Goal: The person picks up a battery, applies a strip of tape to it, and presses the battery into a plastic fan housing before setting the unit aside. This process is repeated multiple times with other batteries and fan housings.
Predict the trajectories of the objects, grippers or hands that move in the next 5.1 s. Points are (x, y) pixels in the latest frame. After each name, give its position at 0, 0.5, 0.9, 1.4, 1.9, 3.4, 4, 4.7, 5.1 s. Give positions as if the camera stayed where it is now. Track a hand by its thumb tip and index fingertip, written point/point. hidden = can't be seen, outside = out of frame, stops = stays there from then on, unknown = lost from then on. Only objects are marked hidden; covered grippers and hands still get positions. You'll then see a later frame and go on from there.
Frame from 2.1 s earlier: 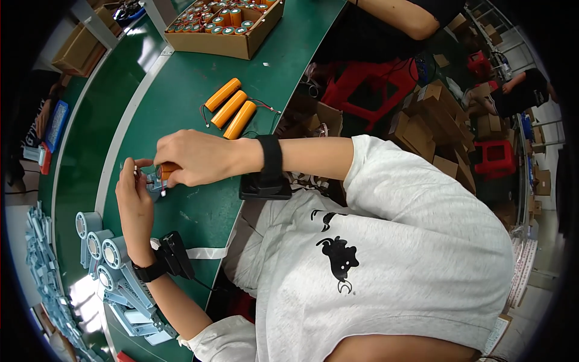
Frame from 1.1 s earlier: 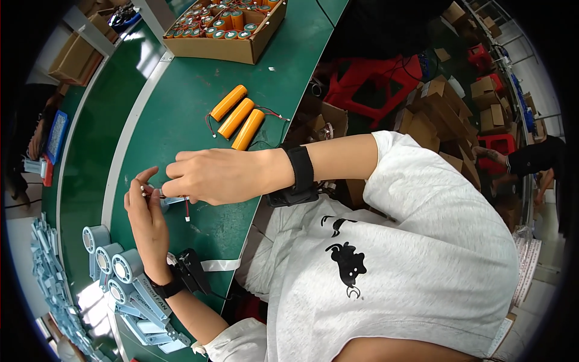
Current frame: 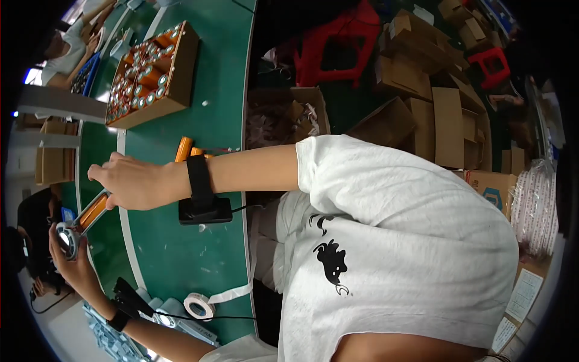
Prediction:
light blue fan housing: (80, 228) (98, 233) (98, 233) (98, 233) (98, 233) (98, 233) hidden hidden hidden
orange battery with wires: (207, 172) (212, 164) (231, 236) (226, 293) (192, 284) (165, 275) (102, 227) (153, 242) (154, 250)
white tape roll: (199, 306) (199, 306) (195, 308) (178, 335) (188, 326) (180, 296) (191, 278) (198, 286) (258, 323)
left hand: (76, 240)/(53, 225) (104, 252)/(84, 251) (218, 306)/(201, 308) (187, 307)/(167, 321) (210, 313)/(189, 304) (204, 283)/(189, 283) (216, 267)/(203, 262) (190, 282)/(182, 278) (180, 315)/(158, 313)
right hand: (115, 195)/(99, 183) (218, 192)/(221, 183) (251, 255)/(225, 240) (240, 308)/(241, 299) (199, 290)/(203, 273) (159, 272)/(155, 267) (90, 192)/(85, 182) (153, 235)/(142, 222) (154, 246)/(141, 228)

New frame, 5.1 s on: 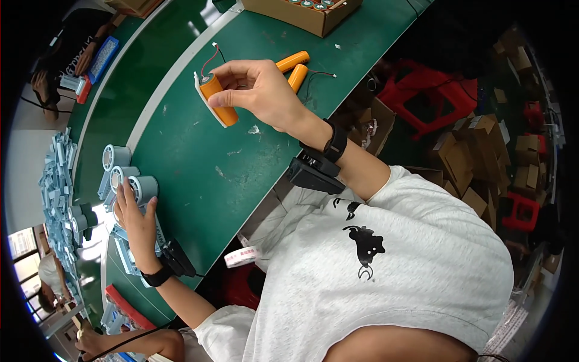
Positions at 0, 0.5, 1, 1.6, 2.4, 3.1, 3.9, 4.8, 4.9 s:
orange battery with wires: (219, 100) (225, 108) (222, 131) (199, 164) (198, 179) (207, 173) (218, 165) (225, 188) (225, 190)
light blue fan housing: (147, 201) (151, 214) (181, 187) (191, 181) (186, 185) (181, 187) (192, 181) stops
left hand: (145, 200)/(127, 182) (145, 202)/(116, 185) (170, 192)/(147, 175) (182, 191)/(178, 185) (173, 180)/(170, 175) (166, 186)/(167, 187) (170, 182)/(171, 186) stops
right hand: (209, 102)/(207, 80) (216, 111)/(212, 88) (211, 138)/(198, 112) (202, 179)/(194, 166) (210, 179)/(198, 178) (214, 186)/(204, 188) (238, 178)/(227, 180) (243, 204)/(257, 206) (245, 205)/(258, 206)

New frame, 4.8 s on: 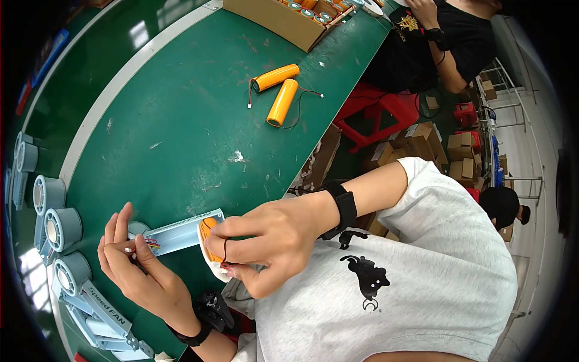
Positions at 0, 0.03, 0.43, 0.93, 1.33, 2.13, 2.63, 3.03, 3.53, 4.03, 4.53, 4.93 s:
orange battery with wires: (212, 240) (212, 243) (206, 244) (185, 235) (173, 230) (185, 241) (180, 238) (181, 239) (182, 242) (164, 96) outside outside
light blue fan housing: (166, 238) (165, 240) (163, 247) (143, 259) (168, 284) (221, 249) (243, 252) (264, 243) (261, 260) outside outside outside
left hand: (132, 236)/(137, 244) (131, 237)/(137, 245) (133, 236)/(137, 247) (119, 234)/(123, 246) (118, 230)/(120, 241) (157, 242)/(147, 231) (148, 239)/(145, 224) (154, 250)/(149, 237) (156, 248)/(154, 230) (175, 302)/(134, 273) (214, 296)/(207, 286) (221, 301)/(213, 296)
right hand: (238, 257)/(264, 258) (239, 257)/(265, 258) (227, 256)/(240, 256) (186, 251)/(181, 251) (185, 230)/(174, 232) (199, 243)/(194, 227) (181, 235)/(191, 221) (195, 258)/(196, 248) (190, 251)/(175, 229) (128, 36)/(132, 37) (130, 94)/(113, 79) (330, 214)/(301, 195)

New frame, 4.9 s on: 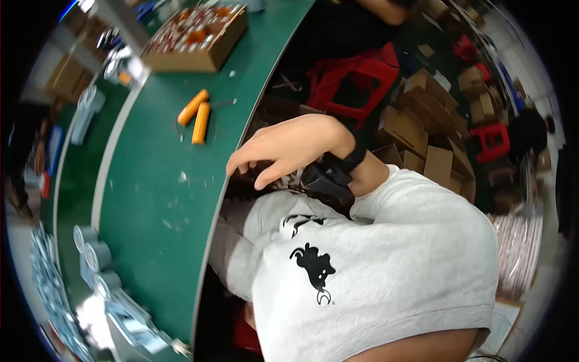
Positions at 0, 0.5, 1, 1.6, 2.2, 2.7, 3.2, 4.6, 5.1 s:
white tape roll: hidden hidden hidden (236, 315) (163, 283) (113, 223) (121, 191) (120, 213) (128, 212)
orange battery with wires: (201, 123) (201, 123) (201, 123) (201, 123) (201, 123) (201, 123) (182, 146) (120, 192) (136, 170)
left hand: (241, 299)/(238, 296) (244, 302)/(245, 297) (229, 281)/(233, 269) (235, 318)/(237, 312) (162, 290)/(140, 269) (126, 245)/(117, 232) (158, 218)/(128, 202) (174, 226)/(132, 218) (155, 217)/(140, 213)
right hand: (260, 194)/(235, 184) (242, 282)/(229, 279) (237, 278)/(235, 277) (229, 263)/(233, 265) (223, 289)/(166, 251) (177, 153)/(179, 142) (184, 154)/(181, 134) (130, 202)/(126, 192) (128, 162)/(126, 162)

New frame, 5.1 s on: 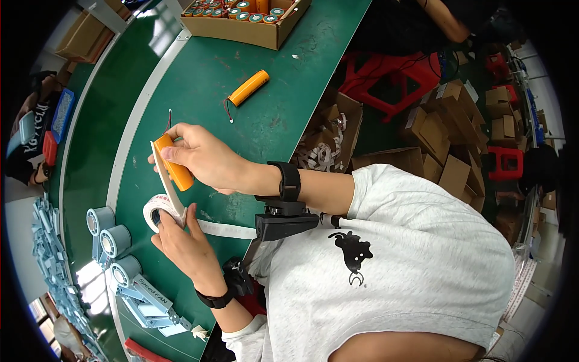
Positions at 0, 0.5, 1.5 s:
white tape roll: (165, 213) (194, 182) (195, 170)
orange battery with wires: (174, 163) (203, 36) (225, 138)
left hand: (189, 210)/(172, 205) (213, 191)/(201, 183) (152, 199)/(112, 177)
right hand: (162, 151)/(158, 150) (209, 23)/(201, 20) (212, 141)/(200, 120)

